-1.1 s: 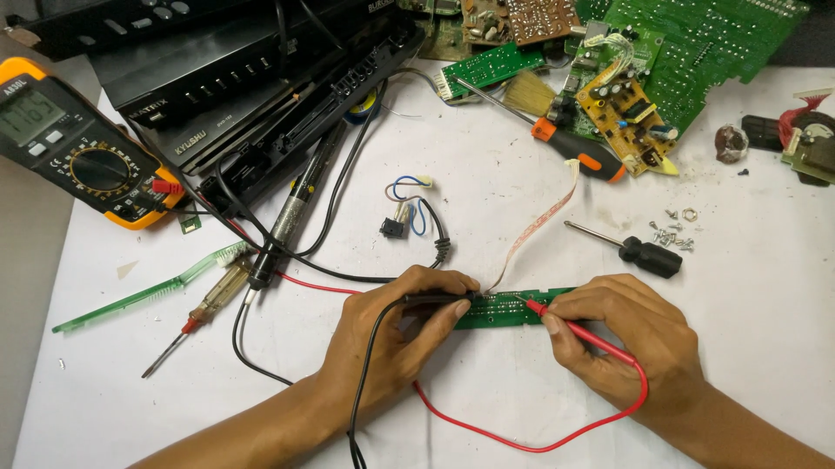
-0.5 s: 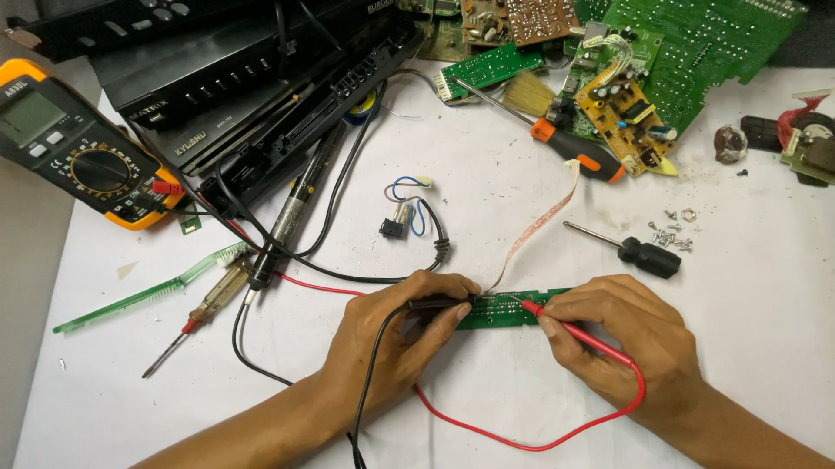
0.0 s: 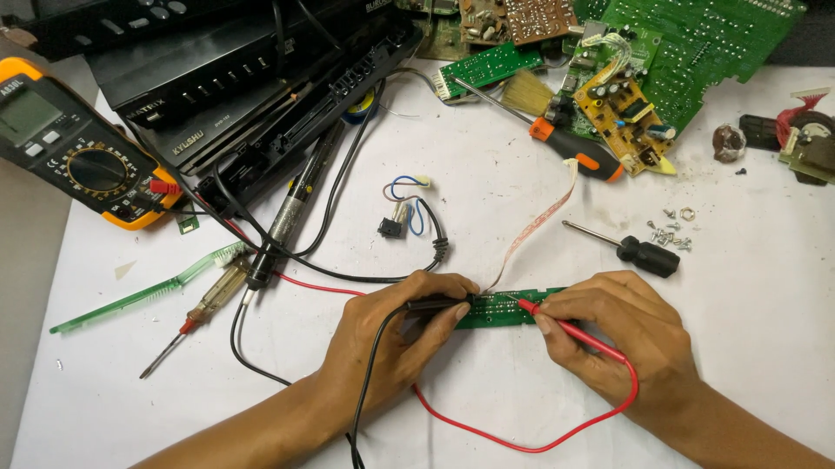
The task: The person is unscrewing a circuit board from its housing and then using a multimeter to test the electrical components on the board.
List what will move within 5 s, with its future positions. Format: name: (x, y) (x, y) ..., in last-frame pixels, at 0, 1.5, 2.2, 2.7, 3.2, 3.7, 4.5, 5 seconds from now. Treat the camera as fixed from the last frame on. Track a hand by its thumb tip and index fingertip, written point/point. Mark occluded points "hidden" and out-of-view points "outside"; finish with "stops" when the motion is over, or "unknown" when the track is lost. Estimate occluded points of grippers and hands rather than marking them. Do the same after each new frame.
black multimeter probe: (441, 302) (442, 303) (442, 305) (396, 288) (384, 281) (398, 289) (410, 294) (414, 295)
long narrow green circuit board with ribbon cable: (513, 307) (513, 307) (513, 307) (513, 307) (519, 304) (538, 298) stops
left hand: (461, 310)/(465, 299) (463, 313)/(469, 299) (463, 312)/(468, 299) (421, 296)/(414, 270) (407, 290)/(401, 271) (418, 302)/(412, 275) (435, 311)/(425, 285) (436, 314)/(432, 285)
right hand: (542, 314)/(548, 313) (544, 315)/(555, 315) (550, 328)/(549, 324) (536, 337)/(543, 324) (539, 327)/(545, 317) (551, 310)/(556, 304) stops

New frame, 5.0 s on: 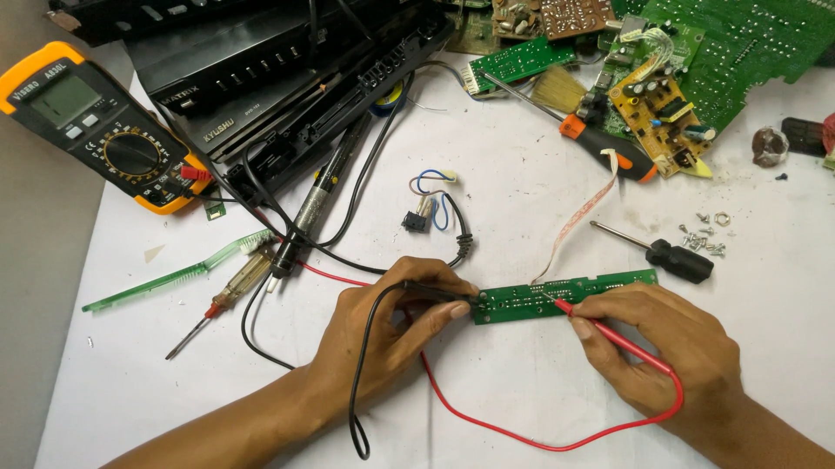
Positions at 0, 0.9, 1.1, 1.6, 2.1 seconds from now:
red multimeter probe: (609, 335) (601, 340) (602, 340) (671, 323) (692, 310)
black multimeter probe: (438, 290) (460, 298) (459, 295) (462, 299) (476, 303)
left hand: (460, 311)/(456, 282) (485, 312)/(486, 295) (481, 309)/(482, 294) (484, 313)/(487, 299) (499, 317)/(504, 302)
right hand: (576, 316)/(582, 309) (572, 324)/(576, 318) (572, 322)/(577, 317) (635, 305)/(639, 299) (660, 294)/(664, 287)

